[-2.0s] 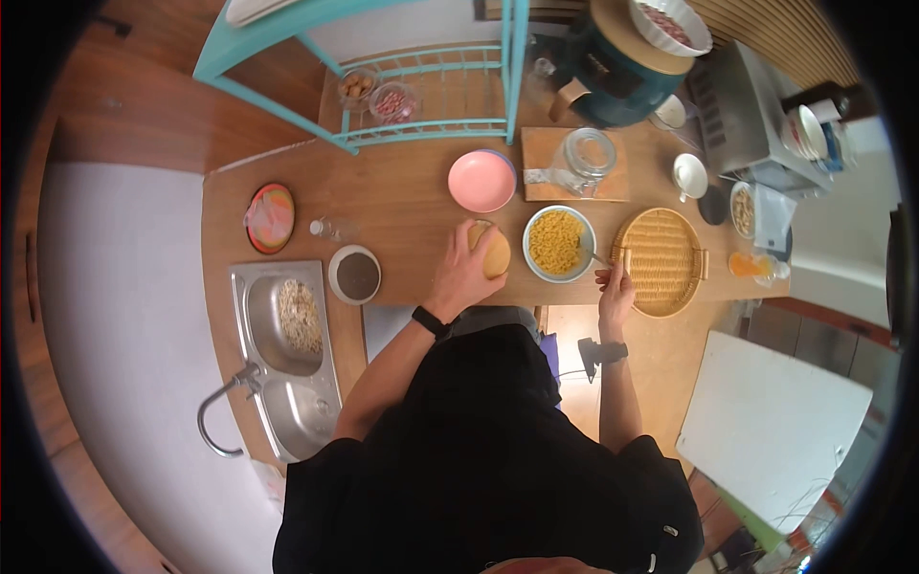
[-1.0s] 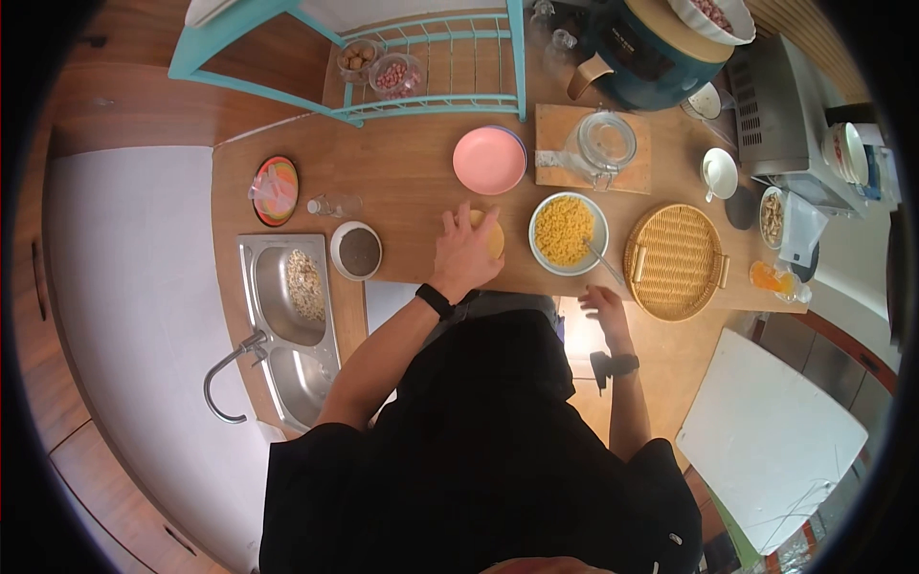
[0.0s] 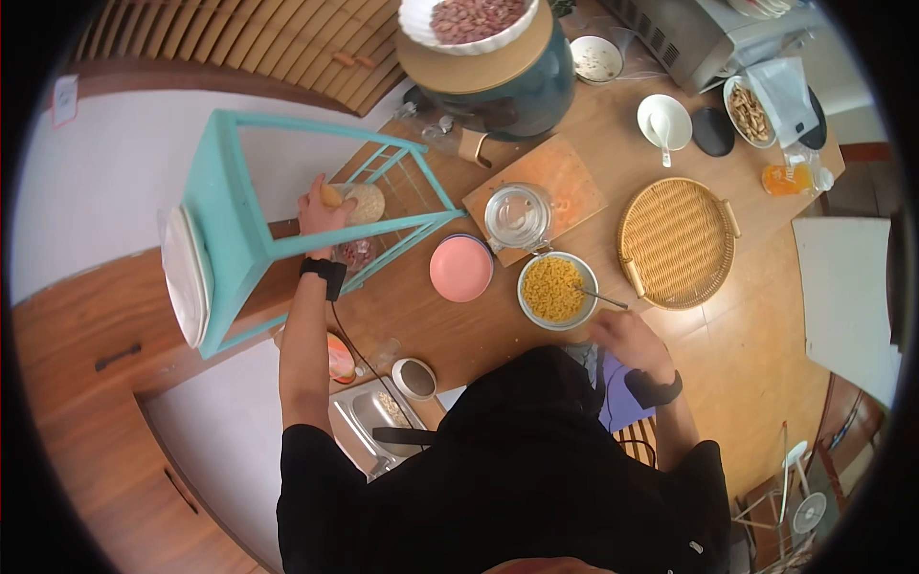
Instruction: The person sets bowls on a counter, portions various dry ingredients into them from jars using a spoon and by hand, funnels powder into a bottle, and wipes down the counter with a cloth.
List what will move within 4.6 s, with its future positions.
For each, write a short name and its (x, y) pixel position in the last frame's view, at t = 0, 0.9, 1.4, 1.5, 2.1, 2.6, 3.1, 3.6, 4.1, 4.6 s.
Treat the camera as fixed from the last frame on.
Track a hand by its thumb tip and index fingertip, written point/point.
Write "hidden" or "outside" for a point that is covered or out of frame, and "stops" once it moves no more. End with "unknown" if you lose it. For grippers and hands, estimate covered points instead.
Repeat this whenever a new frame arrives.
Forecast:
glass clip-top jar: (517, 218) (496, 235) (448, 366) (445, 369) (459, 386) (453, 412) (458, 398) (454, 407) (414, 491) (414, 491)
pale blue pasta bowl: (557, 290) (557, 290) (557, 290) (557, 290) (557, 290) (557, 290) (557, 290) (551, 298) (495, 387) (470, 394)
metal spoon: (600, 297) (600, 297) (600, 297) (600, 297) (600, 297) (600, 297) (600, 297) (600, 297) (600, 297) (522, 342)
left hand: (352, 203)/(320, 175) (406, 286)/(370, 259) (477, 377)/(442, 336) (479, 374)/(444, 337) (499, 379)/(470, 343) (474, 373)/(438, 350) (443, 342)/(437, 332) (450, 340)/(440, 330) (454, 400)/(473, 372) (451, 409)/(459, 389)
right hand: (590, 331)/(595, 339) (505, 257)/(483, 211) (462, 379)/(426, 356) (463, 380)/(425, 360) (468, 367)/(446, 345) (474, 366)/(478, 350) (587, 280)/(598, 276) (580, 299)/(579, 295) (526, 389)/(527, 384) (500, 402)/(515, 399)

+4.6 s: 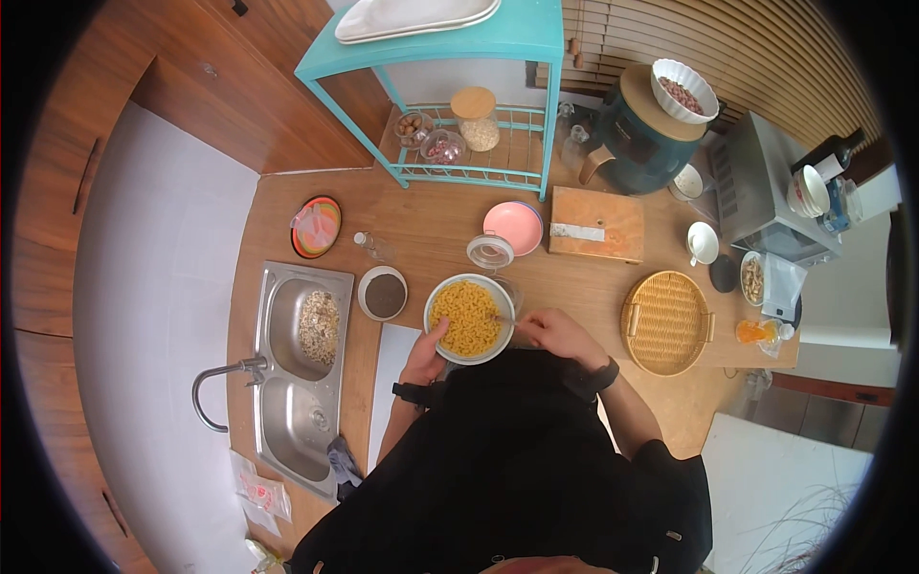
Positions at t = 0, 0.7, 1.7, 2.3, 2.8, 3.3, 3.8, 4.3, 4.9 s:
pale blue pasta bowl: (470, 319) (471, 327) (451, 320) (449, 321) (449, 320) (449, 318) (445, 318) (464, 313) (450, 316)
metal spoon: (513, 321) (515, 300) (517, 290) (529, 290) (519, 293) (521, 290) (532, 288) (515, 293) (530, 286)
left hand: (445, 319)/(457, 310) (451, 331)/(458, 319) (437, 327)/(438, 311) (436, 327)/(435, 314) unknown
right hand: (520, 325)/(525, 336) (527, 294)/(521, 300) (538, 281)/(528, 287) (548, 293)/(545, 290) (534, 285)/(524, 289) (544, 279)/(535, 285) (551, 292)/(548, 289) (530, 283)/(520, 289) (556, 279)/(546, 282)

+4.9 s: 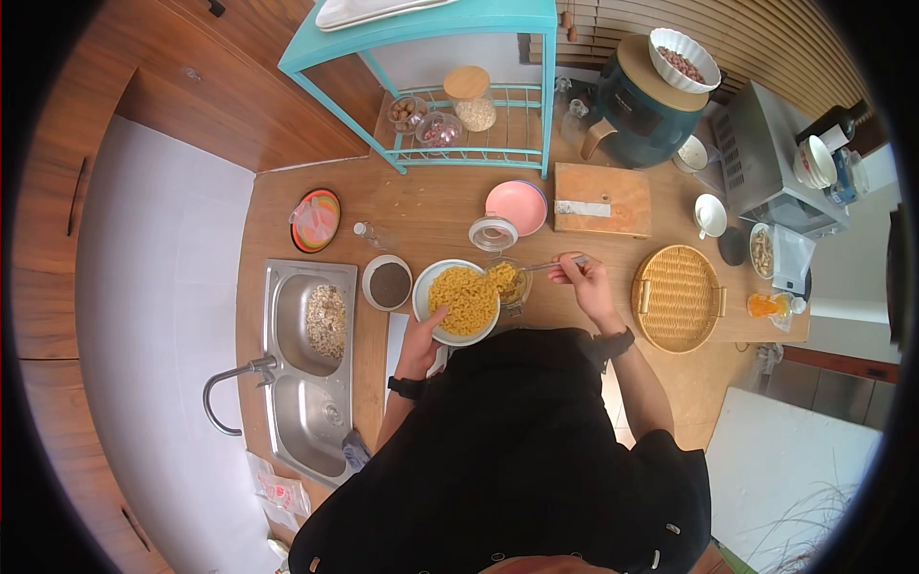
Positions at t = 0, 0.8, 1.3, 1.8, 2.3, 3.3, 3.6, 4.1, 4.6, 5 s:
metal spoon: (537, 267) (523, 272) (538, 266) (522, 276) (525, 272) (524, 274) (520, 274) (541, 265) (524, 275) (519, 267)
right hand: (563, 258)/(554, 262) (539, 261)/(530, 267) (564, 259)/(556, 262) (545, 274)/(539, 273) (544, 258)/(534, 266) (542, 268)/(535, 270) (538, 261)/(528, 269) (563, 259)/(555, 260) (539, 273)/(531, 270) (555, 274)/(544, 268)

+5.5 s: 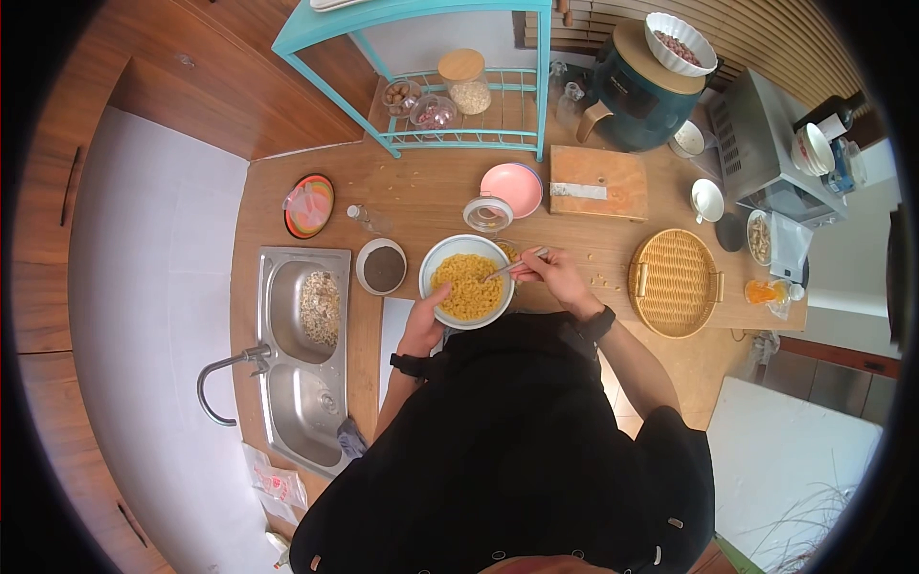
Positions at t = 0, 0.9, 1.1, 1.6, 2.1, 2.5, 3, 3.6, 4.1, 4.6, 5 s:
pale blue pasta bowl: (467, 281) (461, 281) (460, 281) (464, 281) (446, 286) (457, 279) (466, 279) (439, 284) (456, 270) (461, 279) (438, 285)
metal spoon: (510, 267) (522, 250) (505, 258) (518, 257) (532, 249) (515, 253) (516, 259) (529, 246) (516, 260) (522, 251) (533, 250)
right hand: (526, 252)/(515, 261) (549, 257)/(543, 252) (532, 261)/(525, 258) (536, 244)/(524, 252) (554, 248)/(548, 247) (530, 251)/(521, 250) (534, 245)/(522, 253) (556, 248)/(550, 245) (536, 249)/(526, 254) (550, 237)/(539, 244) (554, 251)/(551, 249)

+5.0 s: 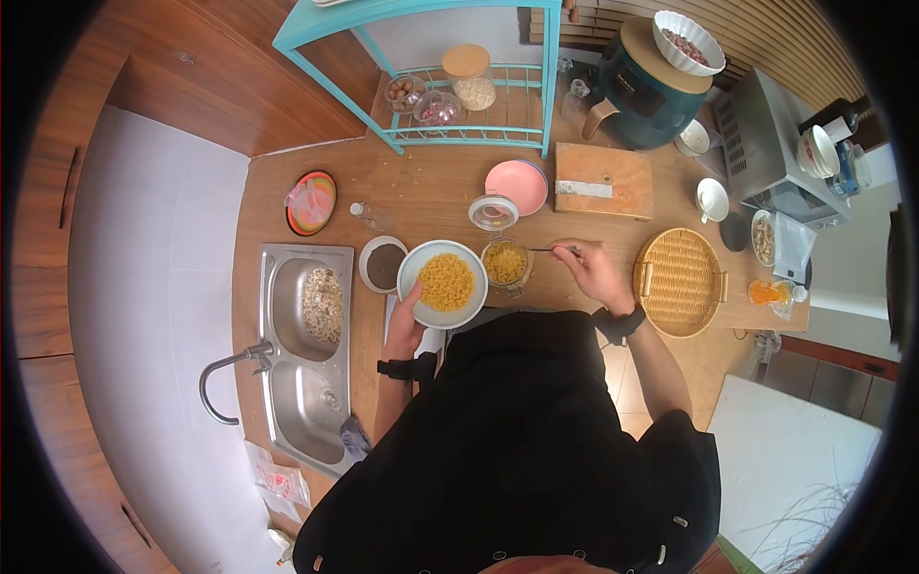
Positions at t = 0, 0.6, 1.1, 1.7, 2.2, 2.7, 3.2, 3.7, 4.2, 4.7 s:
pale blue pasta bowl: (442, 284) (467, 272) (462, 282) (455, 280) (467, 274) (454, 282) (462, 280) (470, 277) (453, 283) (463, 280)
metal spoon: (538, 250) (512, 265) (529, 256) (519, 247) (513, 273) (541, 248) (517, 244) (513, 275) (545, 244) (510, 251)
left hand: (420, 283)/(428, 274) (440, 267)/(454, 262) (437, 275)/(448, 271) (428, 273)/(440, 268) (438, 266)/(453, 262) (428, 275)/(440, 272) (432, 269)/(446, 265) (441, 267)/(456, 264) (426, 275)/(438, 272) (432, 270)/(448, 266)
right hand: (560, 251)/(557, 249) (537, 252)/(525, 257) (554, 241)/(542, 249) (546, 254)/(538, 248) (536, 256)/(524, 265) (571, 236)/(560, 240) (545, 251)/(537, 244) (537, 255)/(525, 267) (575, 237)/(565, 239) (541, 254)/(532, 251)

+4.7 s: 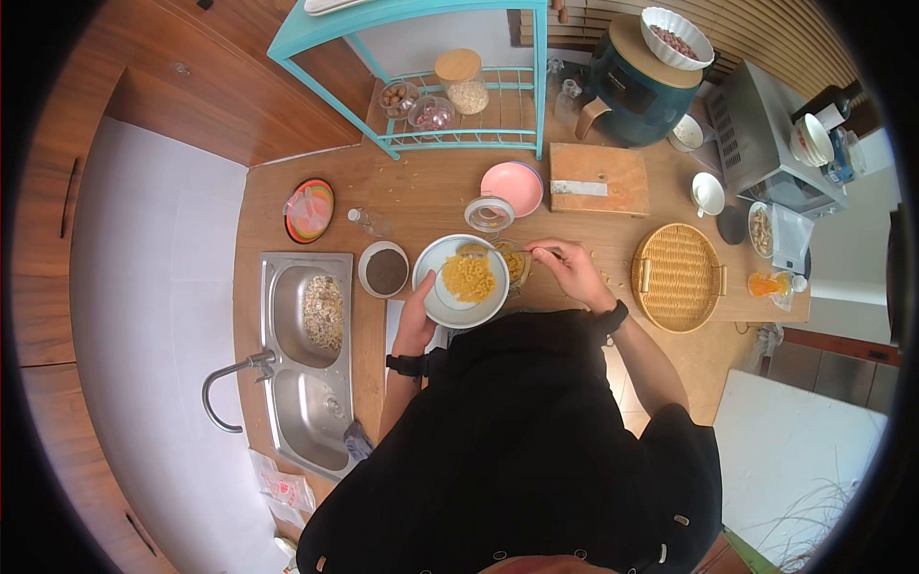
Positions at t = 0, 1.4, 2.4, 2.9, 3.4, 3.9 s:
metal spoon: (507, 251) (513, 248) (532, 251) (514, 251) (515, 277) (529, 256)
right hand: (537, 252)/(529, 250) (544, 252)/(534, 247) (565, 237)/(553, 242) (541, 257)/(534, 252) (539, 259)/(529, 267) (564, 238)/(551, 244)

